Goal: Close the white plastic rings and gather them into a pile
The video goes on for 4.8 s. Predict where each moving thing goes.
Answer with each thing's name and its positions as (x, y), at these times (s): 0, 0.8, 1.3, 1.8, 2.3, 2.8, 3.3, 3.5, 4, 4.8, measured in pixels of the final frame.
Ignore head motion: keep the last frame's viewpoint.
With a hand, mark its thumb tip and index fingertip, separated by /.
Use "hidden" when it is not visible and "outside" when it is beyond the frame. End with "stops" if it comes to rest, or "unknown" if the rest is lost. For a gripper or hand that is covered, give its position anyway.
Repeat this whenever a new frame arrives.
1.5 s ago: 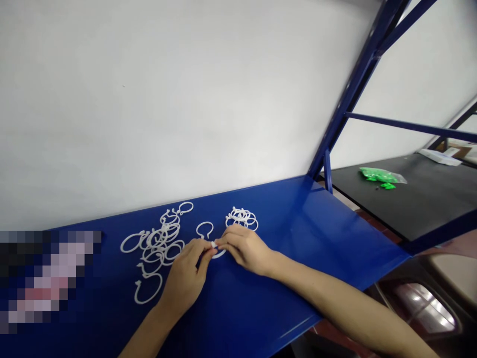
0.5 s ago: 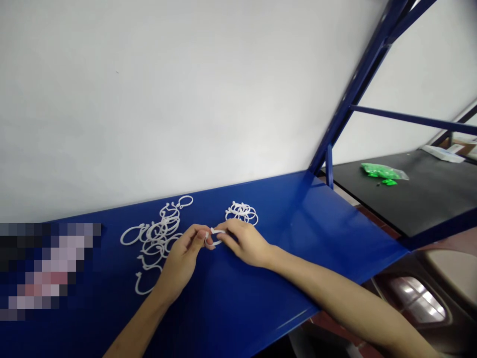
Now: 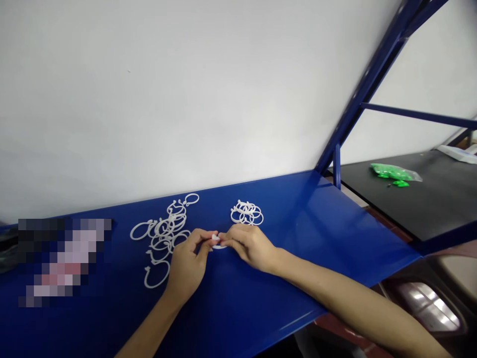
white plastic ring: (220, 242) (238, 234) hidden hidden hidden hidden hidden hidden hidden hidden
white plastic ring: hidden hidden (215, 239) (219, 236) (219, 234) (219, 240) (238, 226) hidden hidden hidden
white plastic ring: hidden hidden hidden hidden hidden hidden (196, 236) (197, 236) (206, 227) (220, 235)
left hand: (214, 235)/(215, 237) (192, 225)/(195, 220) (214, 231)/(214, 219) (209, 235)/(208, 226) (211, 229)/(213, 233) (211, 233)/(216, 237) (206, 238)/(201, 230) (203, 237)/(203, 230) (208, 232)/(208, 223) (214, 229)/(215, 230)
right hand: (226, 241)/(223, 248) (235, 218)/(231, 212) (224, 235)/(221, 230) (226, 236)/(219, 235) (225, 232)/(223, 231) (226, 240)/(221, 244) (238, 218)/(237, 219) (241, 217)/(237, 214) (229, 226)/(226, 222) (225, 232)/(222, 224)

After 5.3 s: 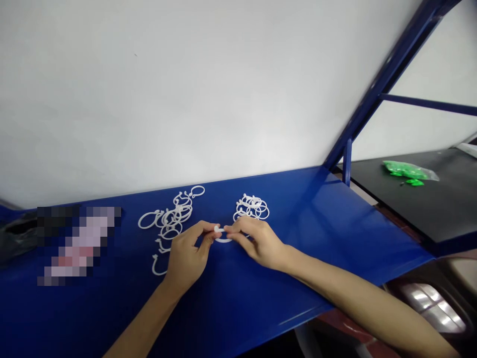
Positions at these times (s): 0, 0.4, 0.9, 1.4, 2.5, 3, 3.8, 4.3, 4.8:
white plastic ring: (223, 235) (245, 214) hidden hidden hidden hidden hidden hidden hidden
white plastic ring: hidden hidden (186, 217) (196, 221) (222, 234) hidden hidden hidden hidden
white plastic ring: hidden hidden hidden hidden hidden (201, 222) (223, 222) (226, 222) (225, 227)
left hand: (215, 228)/(217, 231) (192, 219)/(193, 209) (186, 217)/(183, 216) (194, 225)/(197, 221) (219, 228)/(220, 236) (202, 227)/(197, 219) (221, 229)/(222, 227) (224, 227)/(220, 220) (219, 224)/(219, 220)
right hand: (231, 236)/(227, 239) (245, 207)/(241, 207) (244, 204)/(242, 203) (238, 212)/(236, 211) (231, 236)/(227, 241) (251, 197)/(249, 195) (232, 223)/(229, 216) (232, 227)/(229, 219) (233, 226)/(229, 228)

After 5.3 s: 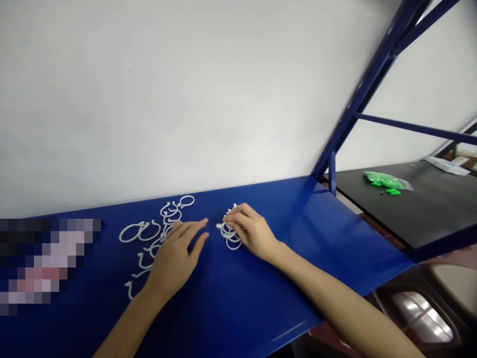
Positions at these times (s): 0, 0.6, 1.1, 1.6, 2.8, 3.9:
white plastic ring: hidden (176, 229) (174, 226) (202, 236) (226, 228) hidden
left hand: (204, 234)/(207, 222) (178, 229)/(179, 232) (174, 218)/(174, 226) (199, 227)/(206, 233) (201, 233)/(201, 235) (181, 225)/(178, 228)
right hand: (231, 223)/(224, 223) (246, 219)/(242, 218) (251, 219)/(245, 219) (226, 237)/(214, 226) (231, 224)/(223, 223) (254, 202)/(260, 208)

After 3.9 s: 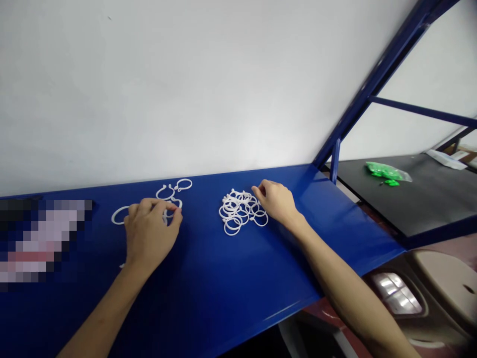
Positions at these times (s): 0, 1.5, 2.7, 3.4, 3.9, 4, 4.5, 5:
white plastic ring: (174, 207) (249, 199) hidden hidden hidden hidden hidden hidden
white plastic ring: hidden hidden (213, 215) (214, 221) (228, 206) (236, 202) hidden hidden
left hand: (178, 208)/(175, 211) (189, 215)/(182, 206) (210, 222)/(210, 215) (210, 220)/(211, 221) (166, 199)/(155, 188) (127, 195)/(86, 191) (152, 214)/(154, 210) (149, 226)/(156, 225)
right hand: (255, 187)/(260, 194) (248, 194)/(247, 194) (223, 217)/(223, 219) (219, 229)/(219, 232) (226, 212)/(224, 207) (235, 201)/(233, 197) (248, 200)/(247, 202) (237, 202)/(237, 204)

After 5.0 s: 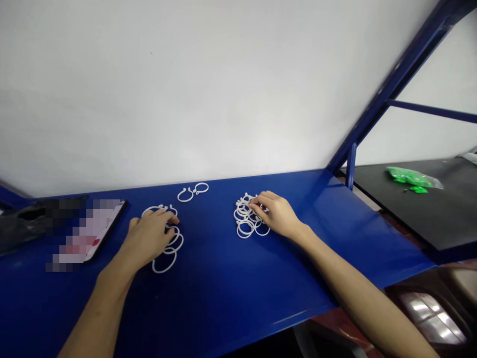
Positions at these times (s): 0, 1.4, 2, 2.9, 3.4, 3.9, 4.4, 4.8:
white plastic ring: (170, 236) (226, 234) (260, 204) hidden hidden hidden hidden hidden
white plastic ring: (172, 244) (172, 244) (172, 244) (213, 235) (233, 231) (232, 231) (275, 204) (273, 205)
white plastic ring: (168, 214) (168, 214) (168, 214) (168, 214) (168, 214) (168, 214) (172, 214) (195, 213)
left hand: (172, 225)/(177, 224) (229, 228)/(235, 230) (187, 225)/(189, 212) (208, 227)/(209, 228) (229, 228)/(226, 229) (230, 230)/(232, 230) (180, 217)/(177, 219) (199, 219)/(198, 223)
right hand: (251, 205)/(251, 207) (233, 236)/(233, 242) (256, 201)/(253, 202) (232, 232)/(231, 229) (235, 233)/(234, 233) (236, 233)/(232, 235) (271, 202)/(272, 202) (269, 191)/(276, 201)

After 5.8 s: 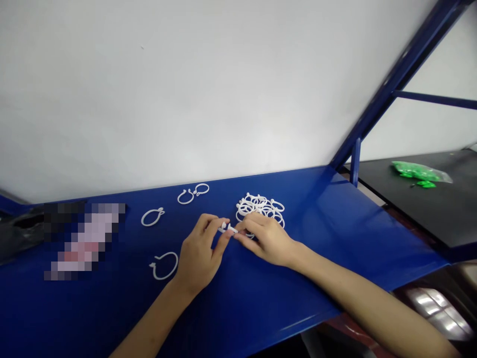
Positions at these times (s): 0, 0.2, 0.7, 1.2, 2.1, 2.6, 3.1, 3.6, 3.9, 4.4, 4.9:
white plastic ring: (230, 229) (231, 228) (230, 234) (226, 236) (274, 200) hidden hidden hidden hidden hidden hidden
white plastic ring: (202, 188) (202, 188) (202, 188) (202, 188) (202, 188) (204, 192) (234, 226) (229, 230) (232, 241) (236, 232) (233, 237)
left hand: (227, 229)/(228, 221) (226, 230)/(233, 216) (228, 236)/(231, 214) (225, 238)/(227, 215) (211, 218)/(207, 209) (206, 202)/(205, 195) (218, 234)/(229, 235) (221, 226)/(213, 219) (226, 232)/(220, 229) (226, 226)/(226, 219) (227, 230)/(231, 226)
right hand: (237, 236)/(238, 236) (238, 232)/(236, 230) (239, 237)/(226, 225) (236, 242)/(224, 230) (275, 195)/(270, 195) (268, 195)/(267, 194) (240, 225)/(235, 209) (237, 234)/(232, 232) (238, 237)/(231, 236) (241, 226)/(236, 225) (237, 234)/(236, 238)

